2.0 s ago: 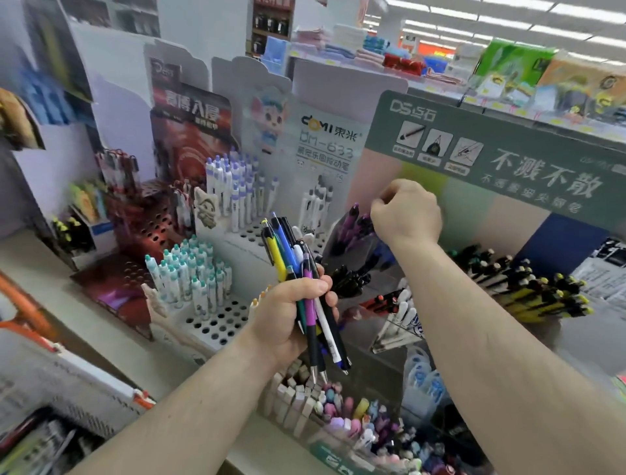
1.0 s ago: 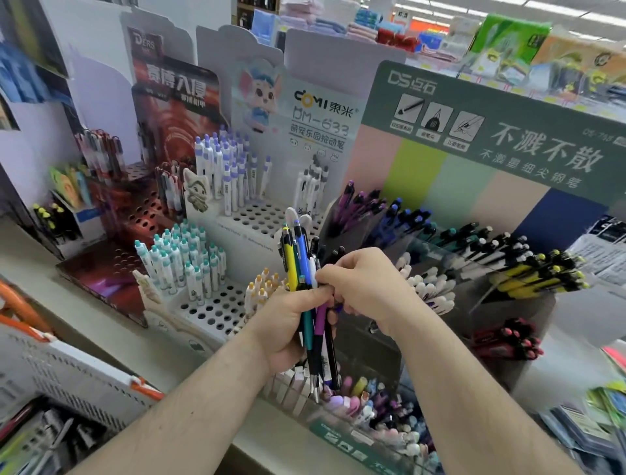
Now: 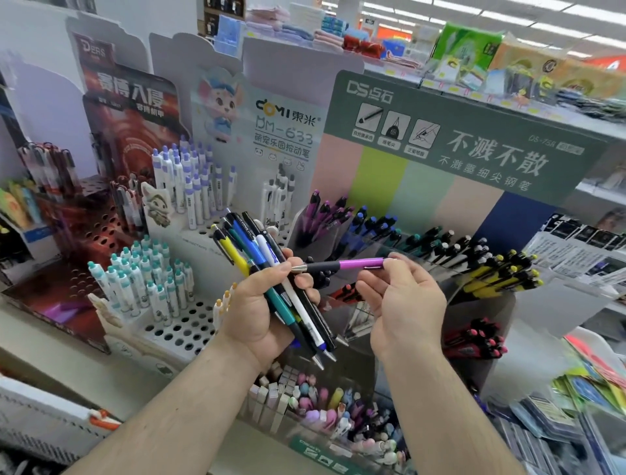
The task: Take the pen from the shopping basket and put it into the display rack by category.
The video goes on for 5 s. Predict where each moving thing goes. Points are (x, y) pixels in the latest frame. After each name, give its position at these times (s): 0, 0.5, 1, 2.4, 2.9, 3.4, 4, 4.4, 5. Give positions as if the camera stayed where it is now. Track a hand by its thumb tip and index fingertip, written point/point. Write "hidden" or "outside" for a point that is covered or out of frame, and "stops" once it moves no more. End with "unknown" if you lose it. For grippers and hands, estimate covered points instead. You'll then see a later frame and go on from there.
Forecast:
bunch of assorted pens: (274, 284) (273, 279) (269, 286) (241, 291) (244, 295) (243, 304) (263, 320) (285, 324) (299, 315)
purple pen with black grip: (342, 264) (338, 190) (317, 212) hidden hidden hidden hidden hidden hidden
slim black pen: hidden (300, 311) (292, 317) (323, 287) (331, 279) (311, 265) hidden hidden hidden
white pen with blue tip: (297, 304) (290, 306) (282, 314) (265, 300) (265, 307) (263, 319) (279, 349) (300, 357) (380, 306)
blue pen with black grip: (257, 255) (264, 246) (263, 253) (216, 262) (235, 269) (236, 272) (266, 274) (294, 288) (303, 281)
yellow pen with black grip: (238, 260) (248, 253) (245, 259) (204, 273) (218, 276) (219, 280) (247, 285) (274, 294) (284, 287)
left hand: (302, 271)/(294, 253) (301, 283)/(301, 262) (293, 300)/(304, 273) (260, 270)/(256, 266) (281, 286)/(268, 277) (273, 299)/(268, 286) (293, 326)/(295, 326) (319, 325)/(325, 332) (339, 323)/(334, 307)
right hand: (389, 262)/(391, 253) (366, 161)/(363, 147) (336, 181)/(329, 183) (379, 300)/(366, 301) (389, 267)/(390, 264) (333, 231)/(330, 231) (265, 294)/(272, 266) (316, 299)/(306, 285) (432, 283)/(443, 279)

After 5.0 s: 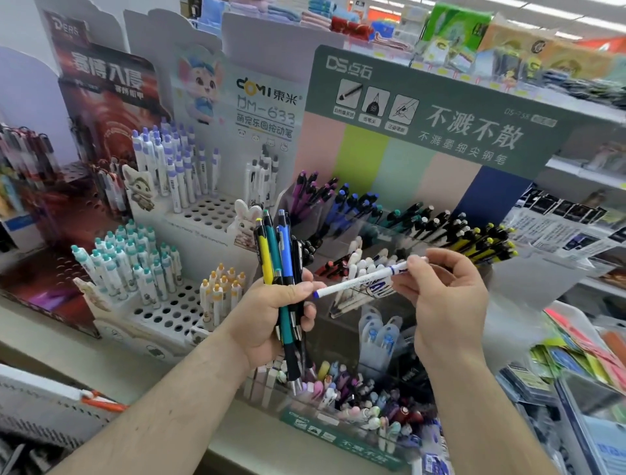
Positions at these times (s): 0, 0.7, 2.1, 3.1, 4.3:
bunch of assorted pens: (282, 289) (303, 285) (272, 285) (234, 286) (283, 274)
white pen with blue tip: (362, 280) (386, 253) hidden hidden hidden
slim black pen: (298, 299) (319, 295) (350, 270) (287, 246) hidden
blue pen with black grip: (286, 257) (306, 254) (267, 253) (233, 251) (346, 261)
yellow pen with black grip: (267, 262) (289, 261) (251, 261) (216, 260) (262, 253)
left hand: (321, 296)/(317, 281) (335, 291)/(333, 277) (300, 276)/(289, 272) (266, 277)/(255, 279) (309, 261)/(304, 263)
right hand: (411, 256)/(421, 252) (408, 235)/(404, 226) (398, 248)/(398, 248) (297, 218)/(304, 253) (385, 247)/(387, 247)

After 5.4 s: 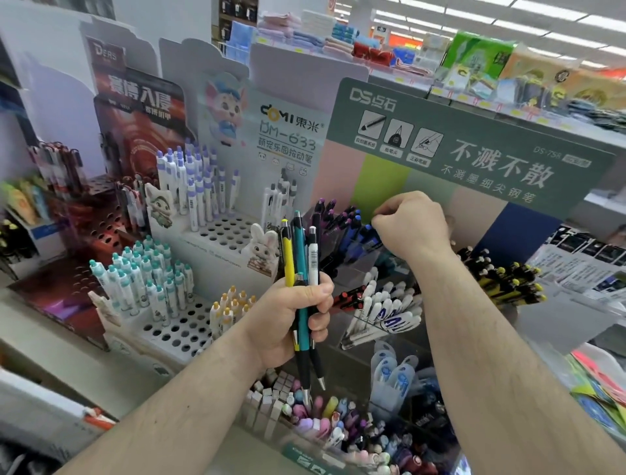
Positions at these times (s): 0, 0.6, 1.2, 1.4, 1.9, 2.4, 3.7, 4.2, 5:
bunch of assorted pens: (301, 299) (286, 285) (302, 296) (302, 300) (301, 319) (283, 306) (379, 296) (385, 300) (390, 325)
white pen with black grip: (314, 289) (292, 273) (309, 291) (317, 297) (323, 322) (371, 303) (513, 260) (445, 277) hidden
slim black pen: hidden hidden hidden hidden hidden hidden (397, 277) (407, 283) (418, 302)
teal pen with black grip: (302, 294) (290, 288) (307, 296) (307, 292) (315, 303) (290, 296) (386, 280) (394, 286) (401, 310)
yellow pen with black grip: (290, 269) (273, 272) (295, 282) (295, 281) (306, 292) (269, 282) (367, 267) (376, 272) (384, 297)
left hand: (333, 291)/(326, 293) (324, 275)/(306, 277) (341, 324)/(327, 295) (341, 328)/(330, 318) (338, 346)/(331, 352) (325, 319)/(321, 314) (419, 313)/(422, 301) (418, 320)/(430, 311) (423, 348)/(435, 339)
right hand: (381, 217)/(370, 217) (319, 318)/(288, 333) (308, 326)/(291, 318) (319, 323)/(306, 307) (323, 277)/(323, 294) (403, 266)/(388, 286) (564, 251)/(572, 234) (461, 248)/(453, 242) (431, 253)/(437, 256)

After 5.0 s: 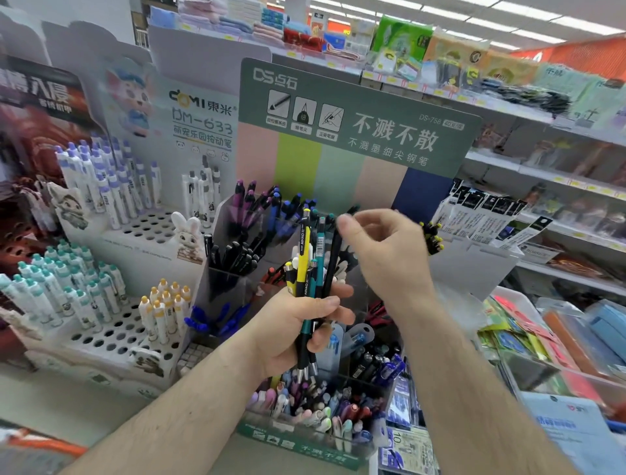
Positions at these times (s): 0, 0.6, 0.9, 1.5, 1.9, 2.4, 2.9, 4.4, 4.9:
bunch of assorted pens: (309, 289) (246, 297) (199, 285) (164, 289) (169, 291) (189, 299) (177, 297) (271, 305) (209, 298)
slim black pen: (332, 264) (334, 277) (293, 271) (254, 206) (222, 250) hidden hidden hidden hidden
teal pen with black grip: (318, 274) (252, 283) (201, 273) (166, 273) (175, 272) (206, 281) (267, 259) (392, 278) (341, 217)
yellow pen with black grip: (302, 264) (241, 271) (183, 261) (150, 263) (160, 266) (186, 272) (165, 267) (269, 278) (202, 266)
teal pen with black grip: hidden hidden hidden hidden hidden hidden (184, 308) (277, 317) (216, 307)
left hand: (338, 304)/(351, 296) (280, 297)/(283, 296) (232, 279)/(241, 280) (199, 288)/(206, 286) (203, 294)/(211, 292) (224, 307)/(235, 305) (199, 281)/(221, 273) (306, 305)/(312, 308) (246, 290)/(251, 289)
right hand: (338, 218)/(346, 221) (369, 252)/(362, 261) (326, 254)/(341, 256) (266, 191)/(279, 161) (234, 225)/(226, 225) (207, 239)/(210, 224) (295, 242)/(296, 230) (437, 268)/(445, 258) (374, 206)/(380, 194)

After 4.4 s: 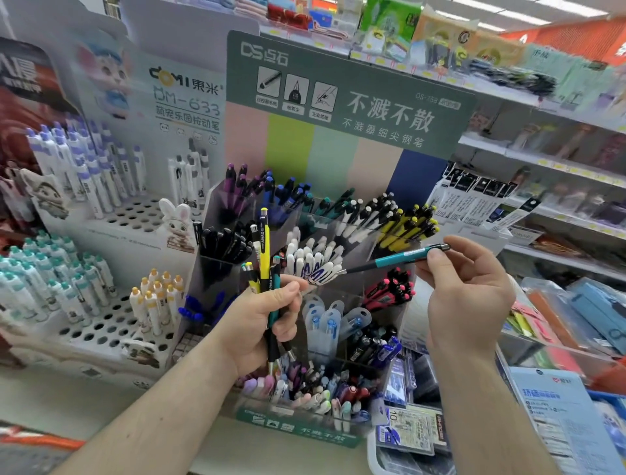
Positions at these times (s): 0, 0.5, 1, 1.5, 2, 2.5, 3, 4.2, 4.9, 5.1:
bunch of assorted pens: (268, 292) (204, 286) (221, 271) (242, 271) (250, 282) (313, 267) (327, 268) (263, 287) (236, 274) (233, 275)
teal pen with black grip: (389, 261) (338, 200) (325, 202) hidden hidden hidden hidden hidden hidden hidden
yellow pen with black grip: (265, 264) (195, 254) (216, 237) (248, 246) (337, 232) (400, 237) (418, 219) hidden hidden hidden
teal pen with black grip: (275, 304) (211, 296) (227, 278) (252, 282) (261, 288) (318, 274) (336, 268) (333, 261) (356, 171) (326, 202)
white pen with black grip: hidden hidden hidden (241, 242) (251, 256) (310, 224) (332, 235) (267, 253) (242, 237) (245, 239)
yellow pen with black grip: hidden hidden hidden (233, 269) (239, 278) (301, 250) (322, 255) (255, 279) (228, 259) (229, 262)
teal pen with black grip: hidden hidden hidden hidden hidden hidden hidden (247, 277) (218, 264) (219, 265)
left hand: (304, 291)/(310, 293) (242, 278)/(248, 276) (256, 266)/(264, 263) (276, 281)/(281, 284) (289, 277)/(293, 280) (344, 242)/(348, 250) (360, 258)/(366, 265) (288, 263)/(303, 263) (250, 247)/(277, 248) (255, 252)/(279, 253)
right hand: (434, 250)/(442, 240) (372, 188)/(378, 175) (334, 176)/(327, 168) (322, 176)/(321, 169) (368, 205)/(383, 196) (447, 231)/(453, 221) (448, 184)/(450, 170) (375, 242)/(368, 243) (393, 152)/(398, 137) (336, 170)/(335, 159)

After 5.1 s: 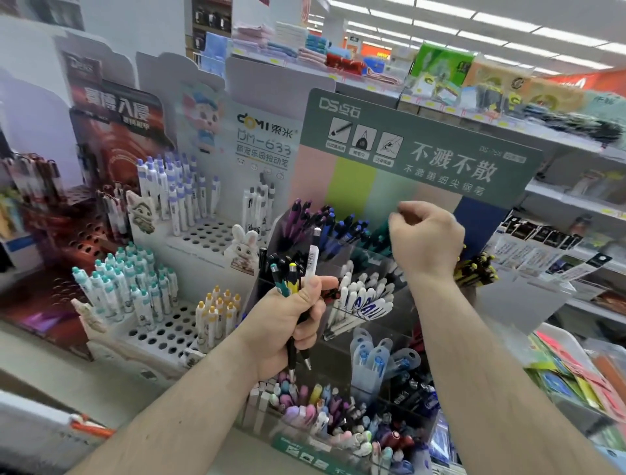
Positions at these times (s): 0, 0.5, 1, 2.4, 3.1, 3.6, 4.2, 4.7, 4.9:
bunch of assorted pens: (296, 302) (299, 308) (320, 316) (349, 318) (360, 319) (392, 324) (382, 325) hidden hidden
white pen with black grip: (310, 269) (320, 281) (387, 281) (414, 263) hidden hidden hidden hidden hidden
yellow pen with black grip: (293, 289) (301, 298) (322, 313) (357, 306) (434, 294) (532, 251) (452, 274) hidden hidden
teal pen with black grip: (285, 291) (291, 301) (311, 296) (345, 302) (360, 319) (392, 324) (382, 325) (381, 333) (407, 293)
left hand: (319, 282)/(338, 286) (327, 294)/(350, 303) (350, 285)/(360, 285) (392, 309)/(389, 316) (385, 296)/(405, 293) (424, 311)/(438, 308) (413, 320)/(428, 319) (413, 342)/(409, 347) (380, 299)/(397, 301)
right hand: (396, 211)/(394, 201) (353, 224)/(353, 213) (425, 256)/(433, 257) (429, 239)/(428, 237) (477, 280)/(484, 283) (612, 239)/(615, 237) (460, 249)/(457, 245) (384, 300)/(381, 291) (442, 264)/(448, 258)

